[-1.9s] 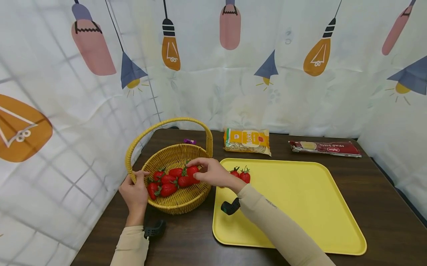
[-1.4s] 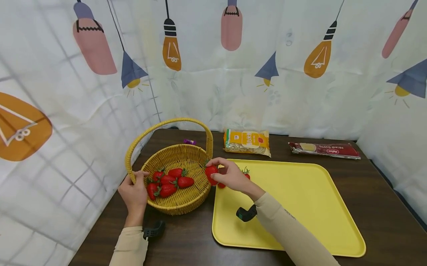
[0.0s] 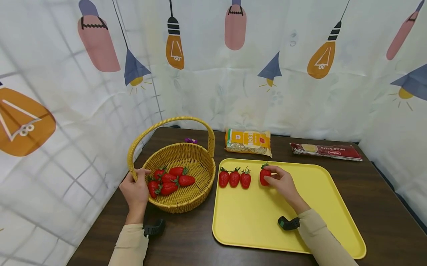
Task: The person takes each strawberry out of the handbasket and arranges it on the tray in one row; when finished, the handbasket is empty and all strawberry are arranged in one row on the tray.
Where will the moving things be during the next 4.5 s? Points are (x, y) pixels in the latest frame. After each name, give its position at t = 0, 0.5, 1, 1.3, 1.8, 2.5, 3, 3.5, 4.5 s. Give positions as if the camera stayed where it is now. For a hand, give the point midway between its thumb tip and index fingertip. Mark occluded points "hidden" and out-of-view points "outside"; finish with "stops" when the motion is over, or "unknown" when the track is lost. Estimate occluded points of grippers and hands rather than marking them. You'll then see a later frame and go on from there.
red strawberry: (265, 177) (265, 180) (262, 181) (260, 180) stops
right hand: (259, 174) (259, 177) (257, 178) (255, 178) (253, 178) (254, 178) (254, 172) (218, 168) (174, 171)

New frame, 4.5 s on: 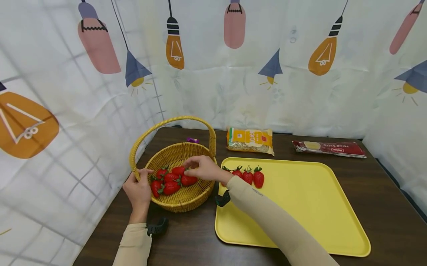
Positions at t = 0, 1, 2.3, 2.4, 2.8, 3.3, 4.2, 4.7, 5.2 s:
red strawberry: (189, 180) (187, 186) (187, 185) (190, 181) (208, 172) (232, 170) (273, 173) (279, 178) (276, 179)
right hand: (176, 171) (175, 187) (175, 185) (179, 181) (199, 171) (225, 170) (267, 171) (275, 175) (272, 177)

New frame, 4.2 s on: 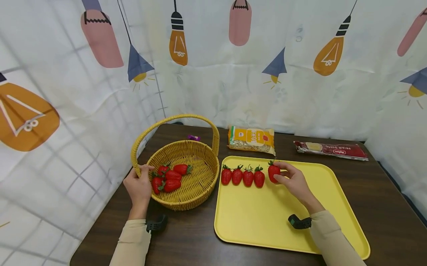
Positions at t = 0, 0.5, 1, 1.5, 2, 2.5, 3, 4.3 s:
right hand: (268, 171) (276, 175) (273, 177) (272, 178) (269, 178) (267, 179) (274, 175) (185, 177)

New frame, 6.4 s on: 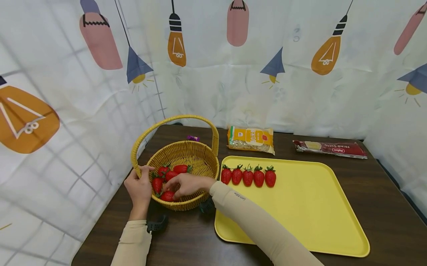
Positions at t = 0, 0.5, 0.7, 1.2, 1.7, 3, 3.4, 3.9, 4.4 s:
red strawberry: (167, 196) (170, 196) (171, 196) (179, 179) (211, 168) (274, 176) (288, 175) (290, 177) (288, 179)
right hand: (160, 198) (161, 201) (161, 202) (168, 182) (201, 166) (268, 172) (283, 171) (285, 174) (283, 175)

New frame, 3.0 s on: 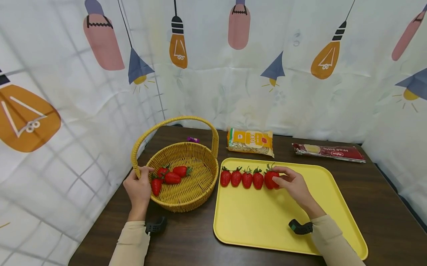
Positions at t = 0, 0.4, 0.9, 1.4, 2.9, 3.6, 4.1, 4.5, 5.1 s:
red strawberry: (273, 178) (287, 177) (289, 179) (287, 181) (281, 182) stops
right hand: (268, 174) (283, 174) (285, 176) (282, 177) (277, 179) (284, 176) (281, 172) (273, 166) (221, 162)

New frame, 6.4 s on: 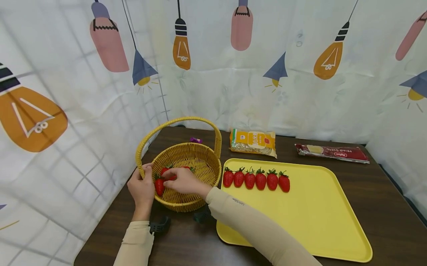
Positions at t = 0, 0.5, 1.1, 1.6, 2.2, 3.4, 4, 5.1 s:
red strawberry: (159, 187) (159, 187) (160, 187) (162, 192) (165, 193) (200, 171) (228, 169) (284, 173)
right hand: (155, 182) (151, 180) (151, 186) (151, 196) (154, 198) (191, 170) (219, 166) (278, 170)

